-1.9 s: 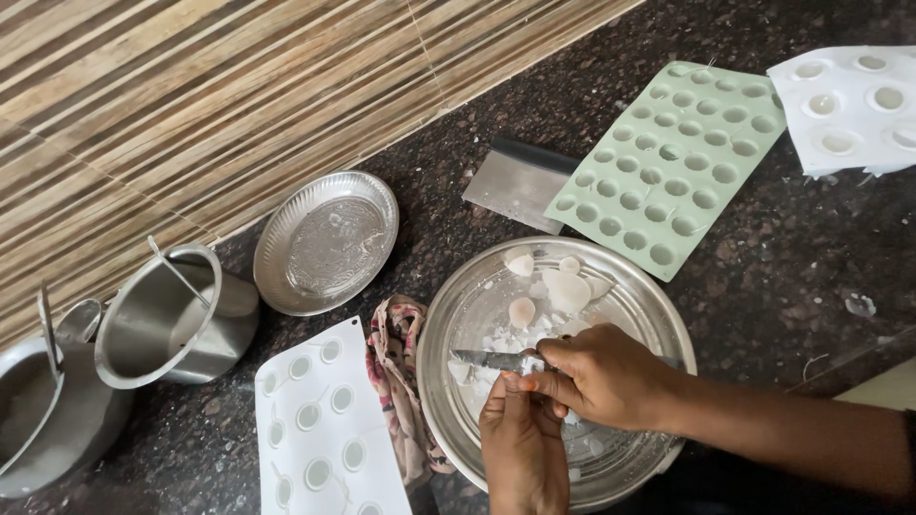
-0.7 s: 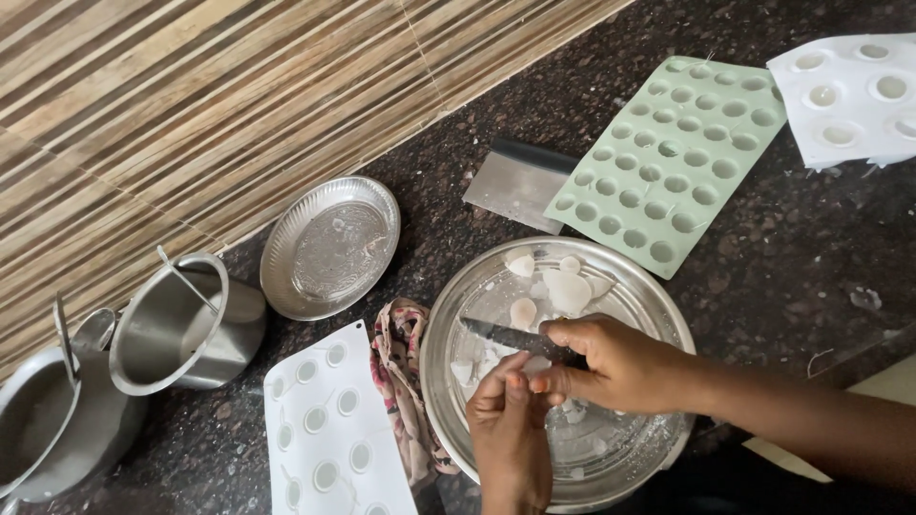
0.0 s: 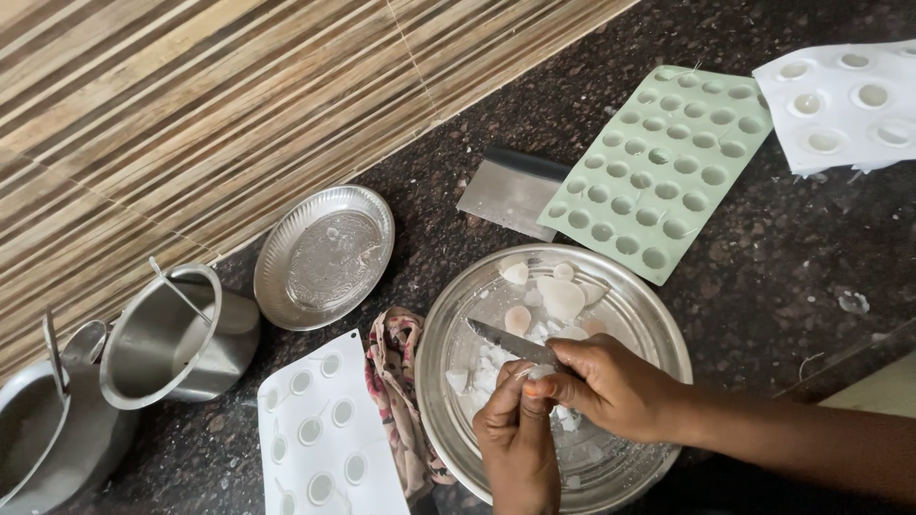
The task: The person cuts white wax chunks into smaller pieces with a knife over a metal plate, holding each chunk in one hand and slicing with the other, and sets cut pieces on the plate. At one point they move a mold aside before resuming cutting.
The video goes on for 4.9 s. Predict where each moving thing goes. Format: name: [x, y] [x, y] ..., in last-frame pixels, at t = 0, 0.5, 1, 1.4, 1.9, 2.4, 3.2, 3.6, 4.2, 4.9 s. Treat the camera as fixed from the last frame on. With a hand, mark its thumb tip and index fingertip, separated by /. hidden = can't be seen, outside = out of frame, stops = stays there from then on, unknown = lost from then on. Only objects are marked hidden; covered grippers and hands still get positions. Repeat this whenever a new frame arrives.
small white wax chunk: [538, 373] [524, 362] [520, 364] [518, 367] [522, 368] [514, 378] [528, 372] [531, 377] [524, 379] [518, 373]
left hand: [541, 382]/[551, 364] [525, 371]/[533, 354] [518, 376]/[518, 360] [522, 370]/[534, 365] [509, 370]/[519, 364] [516, 370]/[524, 365] [516, 378]/[527, 355] [532, 386]/[534, 368] [521, 381]/[528, 366] [513, 375]/[521, 372]
right hand: [534, 387]/[558, 391] [525, 369]/[539, 397] [524, 371]/[530, 394] [525, 372]/[541, 381] [533, 371]/[546, 347] [529, 406]/[551, 367] [541, 373]/[543, 382] [532, 402]/[570, 384] [527, 395]/[566, 388] [521, 386]/[563, 382]

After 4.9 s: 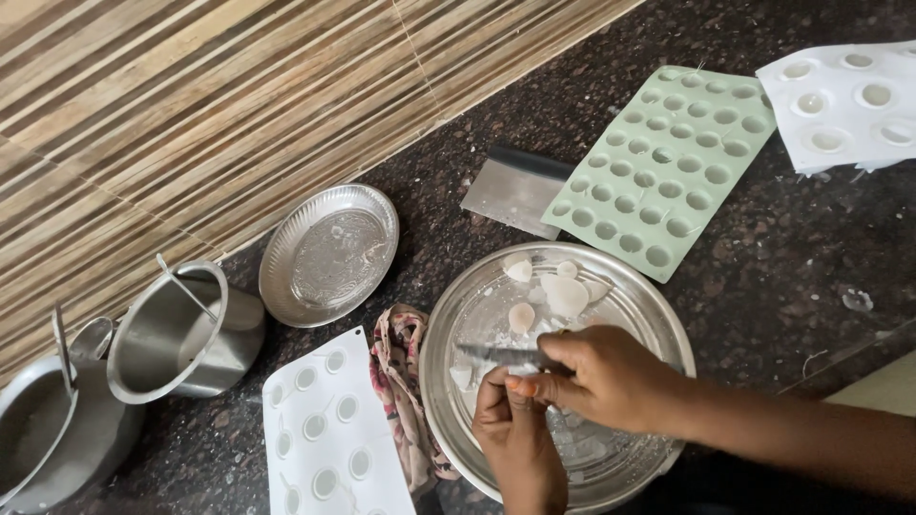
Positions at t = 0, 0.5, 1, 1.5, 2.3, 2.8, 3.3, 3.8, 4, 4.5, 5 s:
small steel knife: [518, 356] [533, 333] [532, 365] stops
small white wax chunk: [522, 372] [521, 378] [540, 386] [541, 378] [552, 379] [547, 385] [548, 383] [540, 382] [542, 384] [531, 377] [541, 384]
left hand: [517, 375]/[525, 372] [501, 373]/[525, 356] [522, 385]/[535, 377] [539, 385]/[545, 359] [545, 393]/[552, 368] [535, 397]/[541, 376] [539, 394]/[546, 376] [529, 391]/[540, 377] [528, 389]/[539, 379] [531, 374]/[544, 367] [545, 388]/[546, 381]
right hand: [526, 385]/[567, 381] [541, 379]/[560, 357] [541, 407]/[551, 385] [552, 401]/[554, 351] [555, 407]/[561, 355] [548, 413]/[573, 392] [540, 412]/[570, 393] [534, 402]/[568, 397] [535, 402]/[568, 397] [537, 387]/[579, 387] [545, 407]/[571, 392]

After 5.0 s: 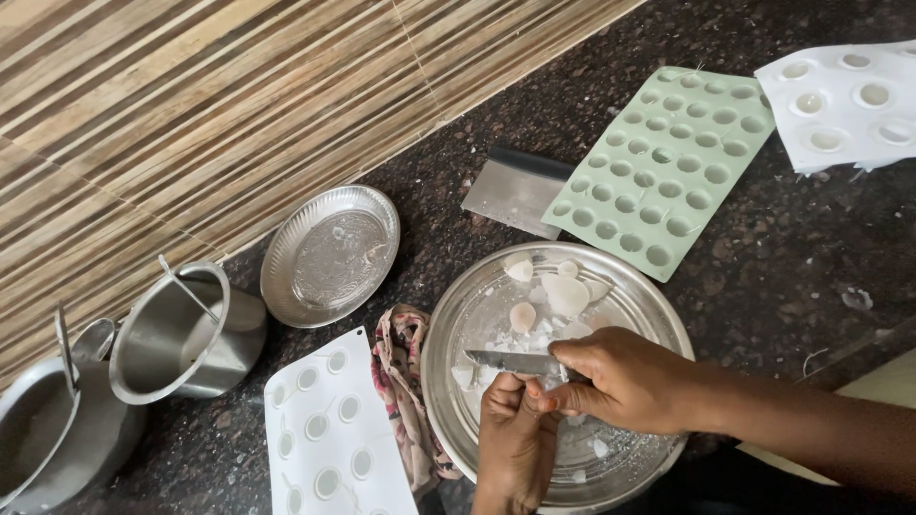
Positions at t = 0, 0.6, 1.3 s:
small steel knife: [530, 363] [526, 361] [532, 343]
small white wax chunk: [541, 383] [536, 378] [529, 367]
left hand: [545, 388]/[546, 380] [527, 380]/[535, 384] [515, 367]/[526, 361]
right hand: [545, 407]/[571, 392] [535, 393]/[584, 393] [541, 386]/[580, 372]

